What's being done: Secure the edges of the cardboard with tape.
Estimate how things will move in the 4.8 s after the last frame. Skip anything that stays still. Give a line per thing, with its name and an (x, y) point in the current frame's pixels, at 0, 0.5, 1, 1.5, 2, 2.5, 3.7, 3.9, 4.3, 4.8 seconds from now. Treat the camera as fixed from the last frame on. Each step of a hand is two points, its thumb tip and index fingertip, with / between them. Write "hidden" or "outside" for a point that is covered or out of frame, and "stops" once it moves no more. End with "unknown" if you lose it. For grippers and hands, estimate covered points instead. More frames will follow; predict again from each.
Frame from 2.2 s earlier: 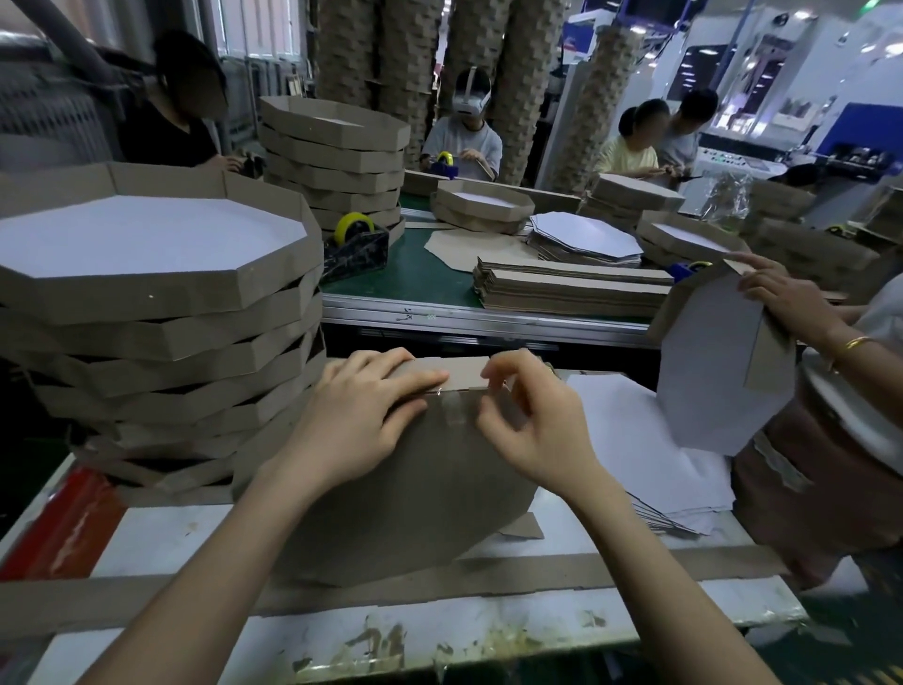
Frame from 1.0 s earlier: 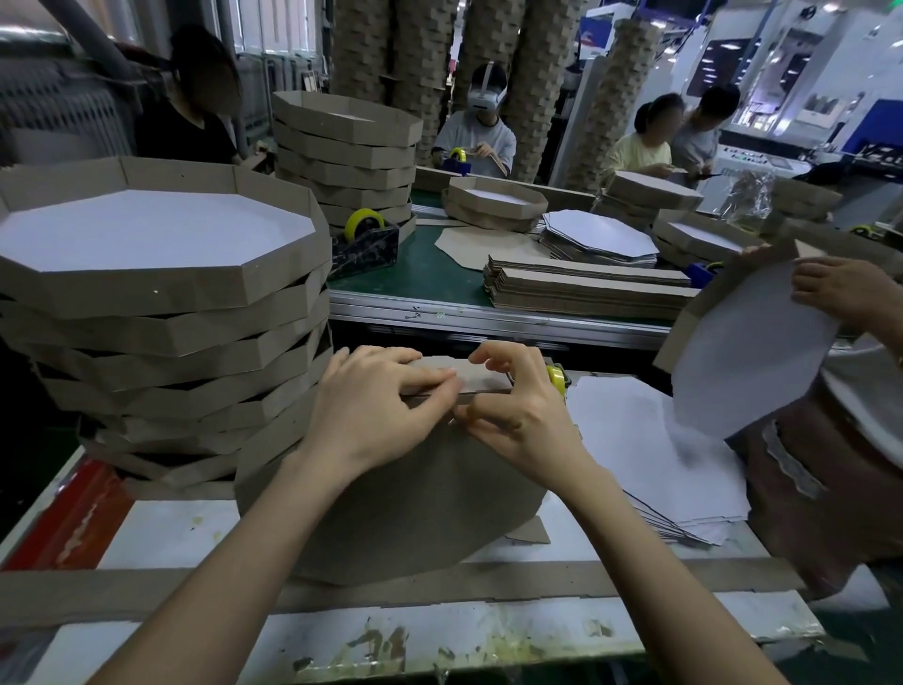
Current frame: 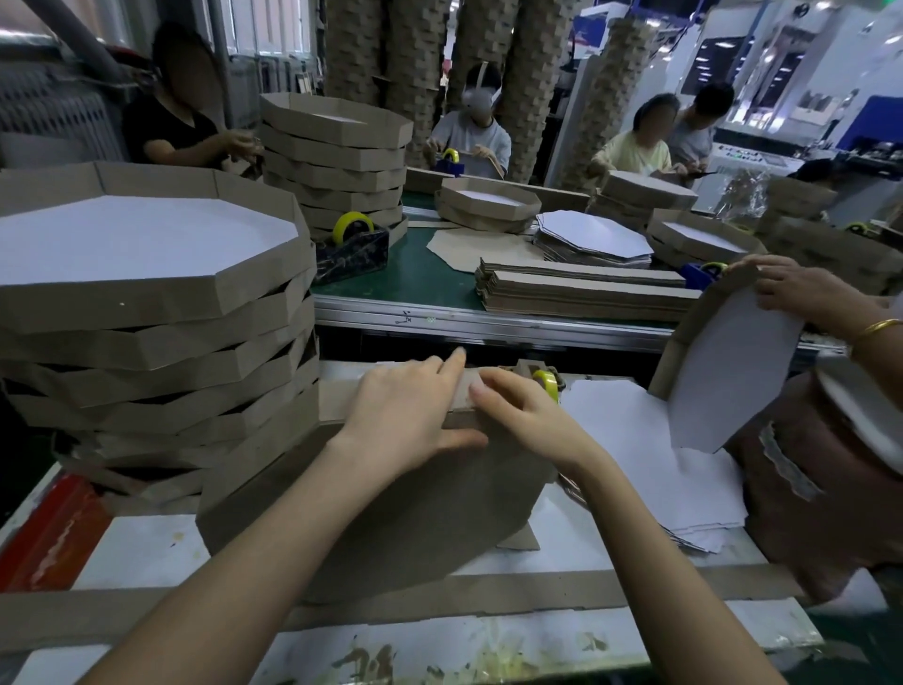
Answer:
octagonal cardboard box: (388, 487) (407, 473) (386, 485) (413, 481) (434, 478) (451, 453) (453, 452) (448, 460) (429, 480) (415, 500)
left hand: (496, 431)/(462, 344) (412, 428)/(380, 329) (390, 455)/(368, 377) (408, 420)/(404, 368) (440, 410)/(457, 387) (445, 404)/(465, 383) (450, 392)/(464, 369) (451, 397)/(461, 372) (447, 415)/(435, 357) (443, 426)/(458, 363)
right hand: (468, 381)/(456, 389) (495, 350)/(507, 375) (433, 393)/(442, 404) (442, 374)/(451, 387) (515, 343)/(508, 357) (550, 439)/(551, 442) (545, 431)/(542, 441) (522, 365)/(533, 357) (505, 338)/(494, 334) (498, 439)/(472, 421)

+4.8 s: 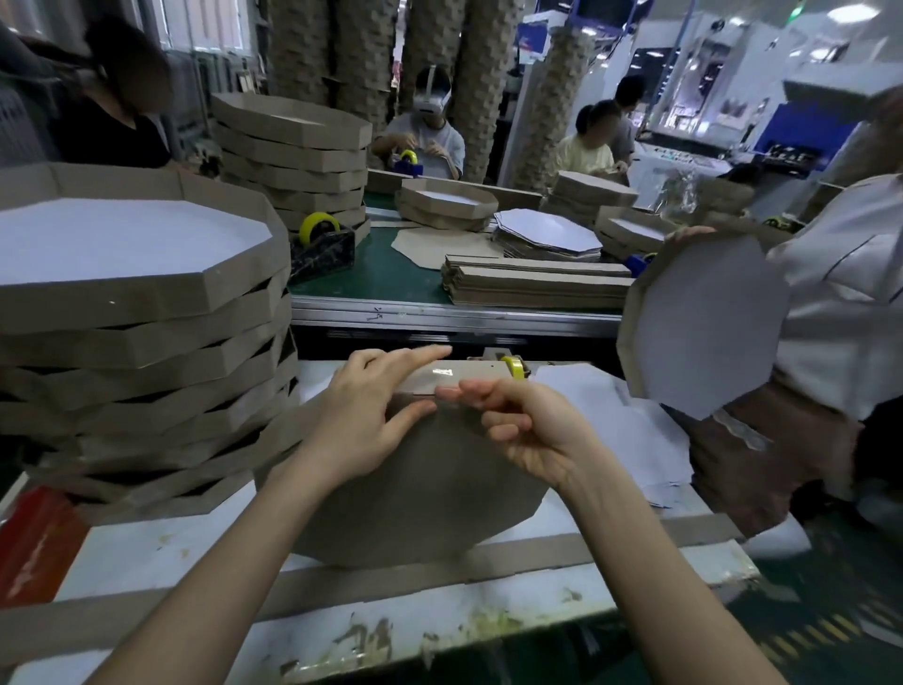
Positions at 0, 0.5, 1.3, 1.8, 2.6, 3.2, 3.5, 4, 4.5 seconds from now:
octagonal cardboard box: (412, 466) (407, 467) (403, 459) (405, 460) (412, 456) (425, 434) (409, 448) (396, 460) (427, 436)
left hand: (432, 399)/(443, 342) (428, 397)/(450, 369) (426, 386)/(443, 359) (424, 381)/(452, 358) (442, 408)/(427, 355) (465, 397)/(426, 333) (382, 430)/(351, 361) (402, 416)/(398, 370) (425, 396)/(438, 366)
right hand: (481, 407)/(458, 392) (481, 423)/(472, 414) (452, 374)/(448, 365) (446, 386)/(453, 394) (483, 354)/(469, 350) (487, 357)/(497, 386) (467, 343)/(461, 352) (420, 376)/(421, 380) (529, 400)/(528, 403)

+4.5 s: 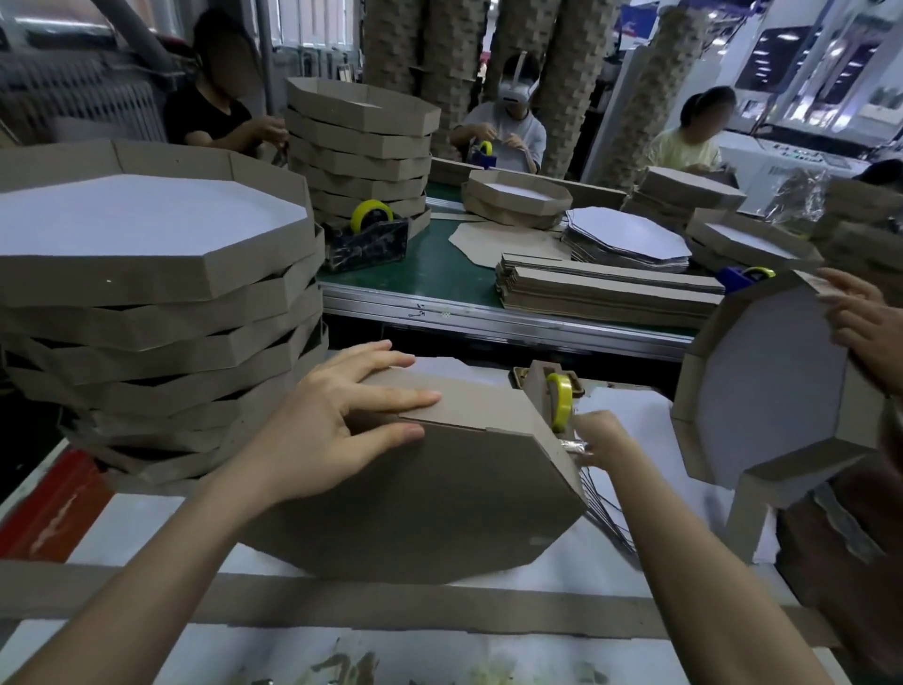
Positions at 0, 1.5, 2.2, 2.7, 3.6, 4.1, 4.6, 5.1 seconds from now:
octagonal cardboard box: (412, 477) (429, 466) (392, 485) (379, 493) (400, 474) (410, 456) (410, 455) (387, 451)
left hand: (416, 427)/(441, 390) (438, 407)/(448, 380) (423, 415)/(410, 381) (419, 405)/(454, 380) (454, 408)/(448, 381) (441, 410)/(445, 376) (440, 401)/(445, 372) (515, 419)/(497, 336)
right hand: (572, 429)/(570, 432) (555, 445)/(554, 445) (487, 410)/(489, 387) (471, 458)/(436, 436) (582, 388)/(569, 383) (560, 445)/(564, 449) (573, 465)/(569, 479) (572, 438)/(561, 436)

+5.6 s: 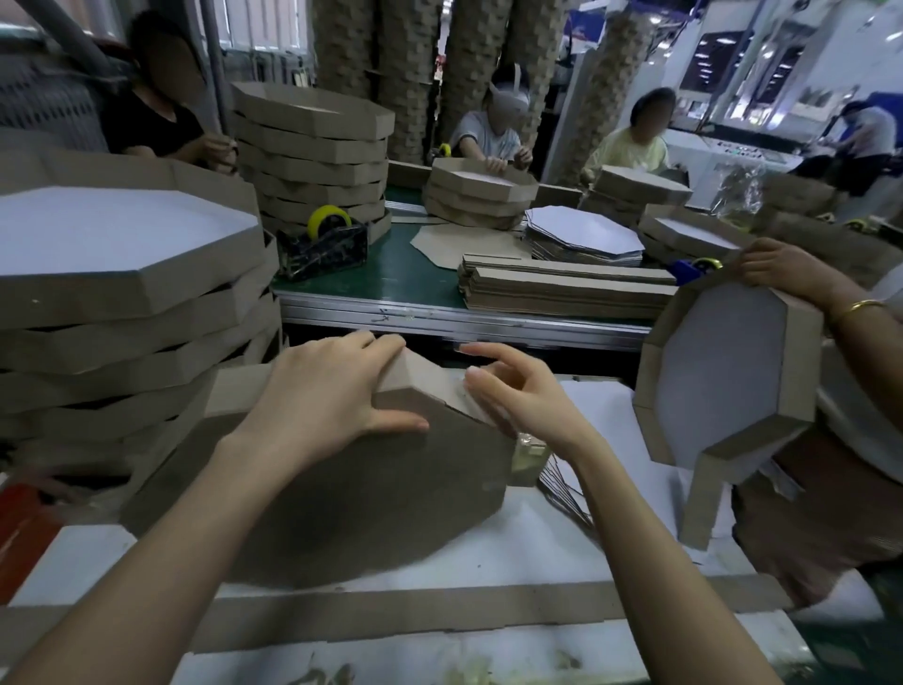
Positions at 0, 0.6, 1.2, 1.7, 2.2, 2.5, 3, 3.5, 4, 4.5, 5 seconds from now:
octagonal cardboard box: (325, 473) (345, 490) (348, 490) (335, 500) (328, 506) (326, 509) (335, 498) (359, 481) (373, 459) (373, 455) (364, 458)
left hand: (434, 420)/(402, 341) (344, 428)/(357, 366) (363, 409)/(380, 389) (355, 419)/(367, 384) (359, 427)/(390, 374) (361, 422)/(398, 389) (395, 424)/(392, 396) (404, 430)/(399, 392) (411, 416)/(411, 378) (412, 413)/(410, 375) (401, 416)/(401, 367)
right hand: (467, 370)/(459, 351) (389, 390)/(383, 324) (415, 346)/(407, 335) (408, 347)/(430, 323) (399, 419)/(424, 402) (400, 436)/(435, 429) (446, 470)/(471, 475) (526, 425)/(538, 429) (524, 414)/(531, 419) (534, 458)/(530, 469) (538, 476)/(534, 482)

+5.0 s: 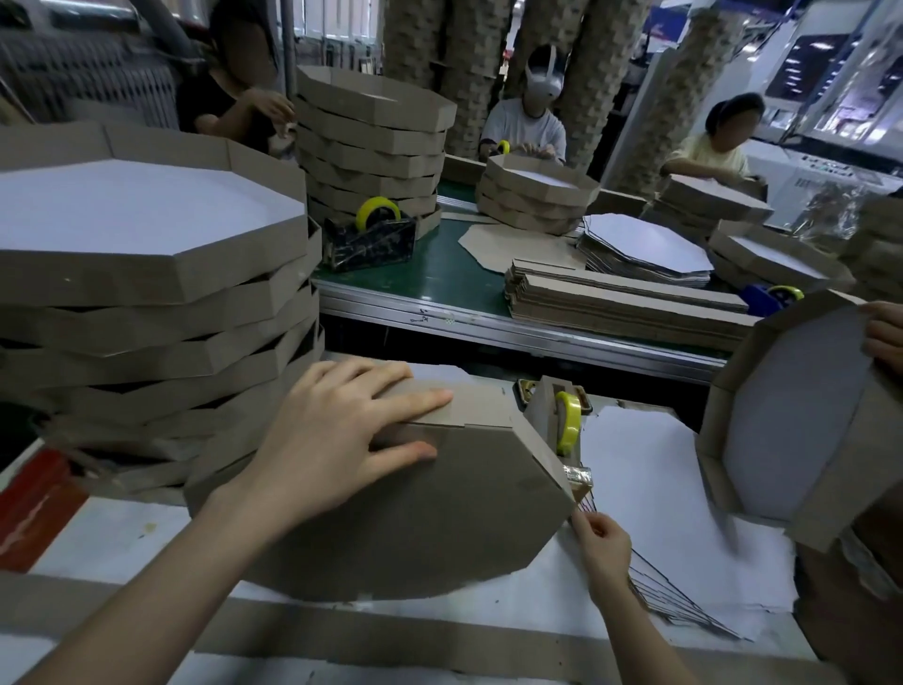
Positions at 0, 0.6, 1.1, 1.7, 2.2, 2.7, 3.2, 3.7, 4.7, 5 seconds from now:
octagonal cardboard box: (388, 490) (371, 510) (366, 525) (366, 523) (367, 522) (371, 515) (380, 507) (385, 500) stops
left hand: (434, 447)/(439, 389) (463, 463)/(436, 395) (457, 472)/(481, 373) (456, 469)/(475, 395) (455, 476)/(461, 411) (455, 473)/(471, 403) (457, 462)/(487, 399) (453, 444)/(475, 395) (460, 435)/(478, 384) (463, 437)/(473, 381)
right hand: (574, 515)/(569, 521) (540, 339)/(559, 267) (490, 401)/(479, 387) (479, 405)/(483, 423) (483, 405)/(490, 443) (497, 419)/(492, 429) (498, 409)/(503, 432) (571, 463)/(577, 466) (576, 502)/(570, 520) (563, 493)/(554, 504)

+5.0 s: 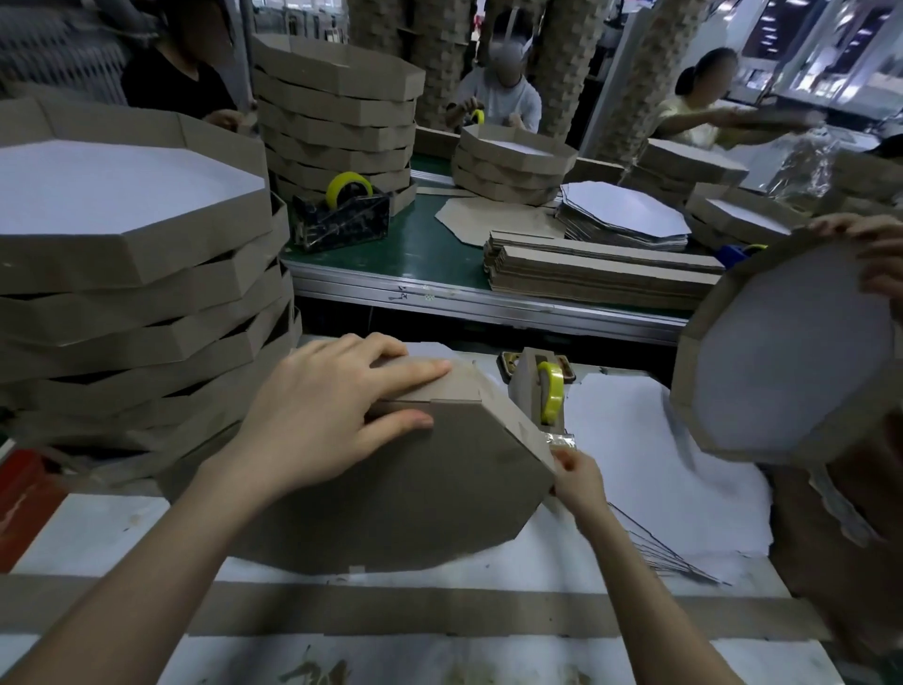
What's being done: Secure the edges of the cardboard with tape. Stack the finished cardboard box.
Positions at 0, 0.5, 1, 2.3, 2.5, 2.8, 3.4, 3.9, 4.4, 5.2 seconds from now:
octagonal cardboard box: (367, 466) (351, 487) (344, 499) (344, 497) (352, 506) (350, 507) (321, 498) (231, 196) outside outside
left hand: (437, 404)/(446, 349) (427, 425)/(433, 320) (416, 426)/(460, 380) (415, 432)/(460, 405) (407, 454)/(455, 444) (401, 448)/(454, 406) (266, 437)/(279, 309) outside/(75, 133) outside outside
right hand: (547, 458)/(539, 469) (484, 319)/(483, 270) (471, 388)/(466, 358) (472, 413)/(489, 425) (481, 423)/(480, 447) (450, 494)/(474, 396) (440, 442)/(447, 370) (314, 251)/outside outside (264, 135)/(264, 115)

